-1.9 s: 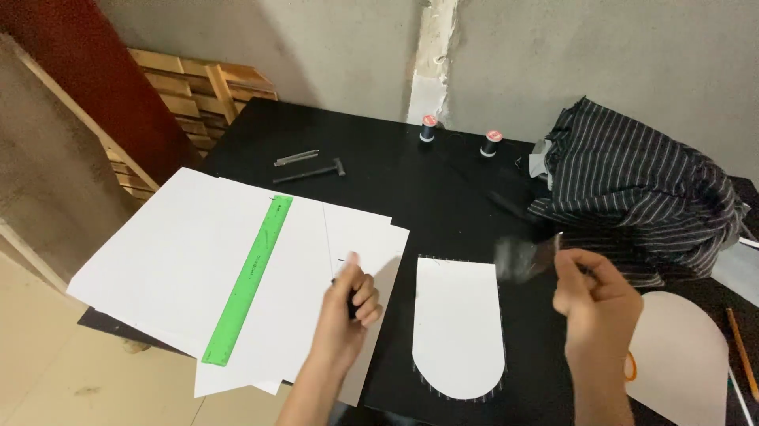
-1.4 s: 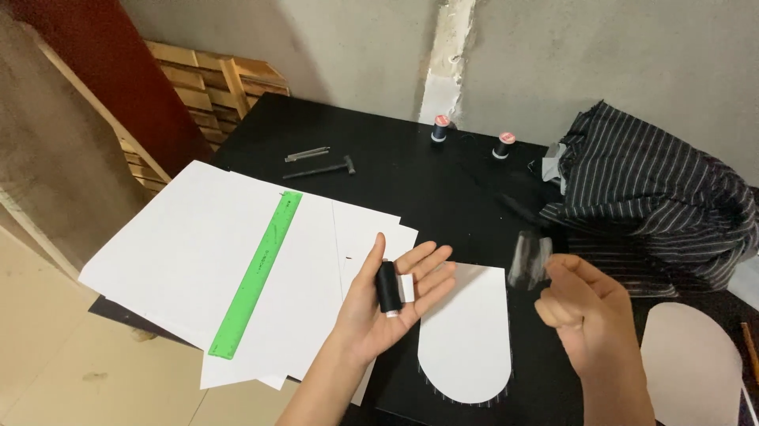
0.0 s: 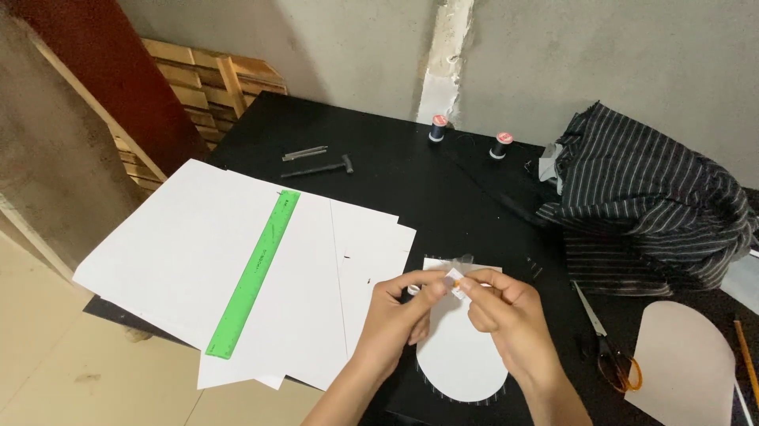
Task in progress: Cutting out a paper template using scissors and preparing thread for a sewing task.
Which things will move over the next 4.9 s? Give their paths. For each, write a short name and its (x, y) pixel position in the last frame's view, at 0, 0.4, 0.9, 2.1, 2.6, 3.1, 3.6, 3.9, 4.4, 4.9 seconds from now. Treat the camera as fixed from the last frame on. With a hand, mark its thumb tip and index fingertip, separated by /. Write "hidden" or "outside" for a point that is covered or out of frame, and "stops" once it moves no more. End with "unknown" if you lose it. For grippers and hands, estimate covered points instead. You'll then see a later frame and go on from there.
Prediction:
black thread spool with white core: (414, 295) (409, 298) (401, 293) (388, 318) (387, 308) (386, 297) (395, 331) (392, 362) (374, 342) (381, 338)
small clear plastic bag: (460, 267) (462, 276) (444, 285) outside hidden hidden hidden hidden hidden hidden
small white paper needle packet: (455, 283) (440, 284) (436, 288) outside hidden hidden hidden hidden hidden hidden
sewing needle: hidden hidden hidden hidden hidden hidden hidden (429, 334) (388, 299) (353, 268)
left hand: (446, 284)/(453, 278) (446, 291)/(448, 293) (442, 293)/(445, 290) (419, 313)/(426, 309) (371, 313)/(382, 303) (380, 294)/(390, 269) (402, 324)/(424, 306) (435, 349)/(434, 331) (380, 295)/(385, 304) (362, 279)/(366, 288)
right hand: (466, 284)/(454, 281) (453, 288)/(450, 275) (452, 305)/(448, 297) outside (757, 221)/outside outside (465, 306)/(460, 306) (442, 327)/(445, 335) (465, 326)/(464, 323) (375, 369)/(408, 340)

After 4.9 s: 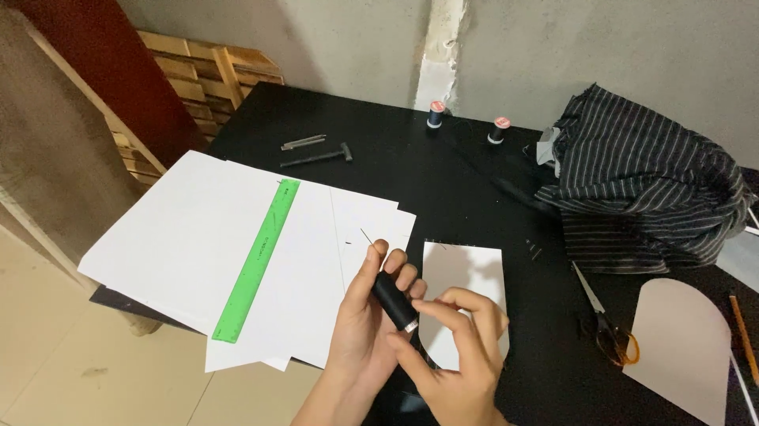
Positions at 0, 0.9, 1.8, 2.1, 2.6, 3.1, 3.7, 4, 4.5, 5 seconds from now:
black thread spool with white core: (394, 301) (447, 270) (427, 236) (404, 221) (414, 200) (436, 197) (447, 190) stops
sewing needle: (366, 238) (433, 295) (403, 236) (386, 218) (407, 188) (451, 202) (453, 180) (517, 110) (534, 113) (520, 123)
left hand: (375, 247)/(379, 256) (423, 290)/(430, 294) (404, 254)/(413, 253) (382, 234)/(391, 231) (400, 196)/(406, 195) (442, 205)/(444, 207) (439, 185)/(444, 190) (502, 111)/(508, 120) (528, 116)/(531, 122) (525, 129)/(519, 128)
right hand: (389, 327)/(420, 300) (461, 294)/(467, 263) (485, 262)/(477, 264) (527, 233)/(515, 232) (609, 201)/(602, 202) (602, 198)/(617, 181) (572, 182)/(592, 152) (551, 147)/(584, 102) (537, 135)/(528, 143) (539, 144)/(530, 146)

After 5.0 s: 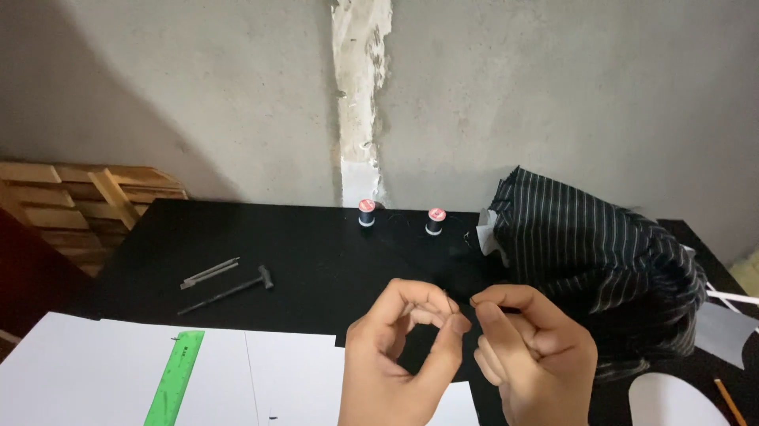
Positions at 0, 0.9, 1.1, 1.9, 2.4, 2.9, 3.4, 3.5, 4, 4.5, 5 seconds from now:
sewing needle: (453, 308) (454, 308) (451, 320) (434, 307) (424, 299) hidden hidden hidden hidden hidden hidden
left hand: (461, 314)/(454, 316) (456, 313)/(459, 320) (455, 329)/(458, 310) (427, 314)/(437, 326) (426, 303)/(428, 322) (468, 332)/(474, 337) (465, 334)/(475, 338) (469, 334)/(480, 342) (458, 331)/(474, 328) (467, 334)/(472, 331) (449, 328)/(469, 325)
right hand: (483, 305)/(472, 306) (487, 314)/(479, 327) (481, 318)/(474, 328) (445, 333)/(449, 327) (468, 319)/(471, 317) (472, 330)/(474, 327) (468, 334)/(477, 333) (472, 336)/(478, 340) (474, 336)/(478, 338) (471, 342)/(476, 339) (488, 338)/(485, 343)

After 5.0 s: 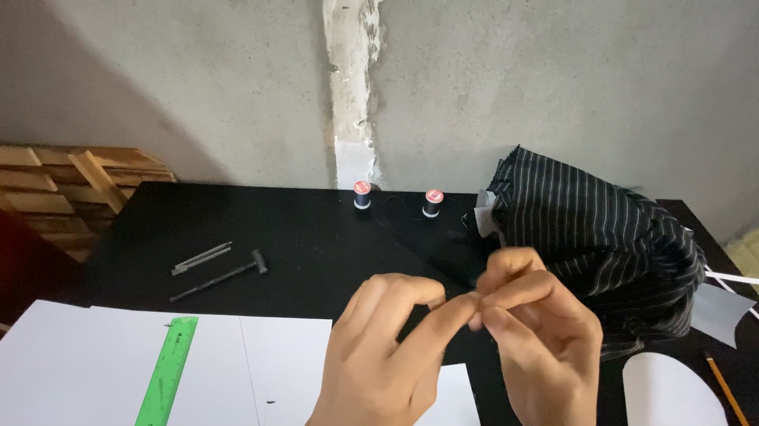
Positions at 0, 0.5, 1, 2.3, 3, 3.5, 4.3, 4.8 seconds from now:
black thread spool with white core: hidden hidden hidden (378, 313) (352, 418) outside outside hidden
sewing needle: hidden (480, 292) (484, 295) hidden hidden hidden (342, 348) (475, 374)
left hand: (450, 306)/(470, 303) (442, 292)/(471, 290) (427, 294)/(460, 294) (335, 227)/(328, 239) (176, 239)/(184, 257) (211, 213)/(209, 232) (352, 370)/(328, 376) (477, 394)/(457, 401)
right hand: (489, 316)/(486, 320) (509, 298)/(501, 311) (523, 290)/(515, 302) (369, 288)/(375, 297) (356, 290)/(370, 309) unknown

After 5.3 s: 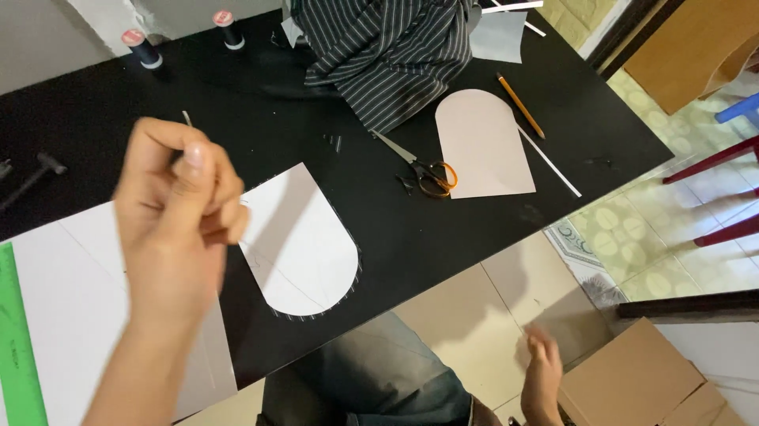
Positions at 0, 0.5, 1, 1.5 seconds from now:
sewing needle: (187, 120) (336, 126) (354, 177) (416, 259)
left hand: (205, 148)/(200, 166) (345, 156)/(344, 179) (357, 199)/(353, 214) (412, 275)/(406, 293)
right hand: (536, 341)/(531, 328) (417, 318)/(409, 332) (625, 334)/(608, 347) (660, 343)/(649, 320)

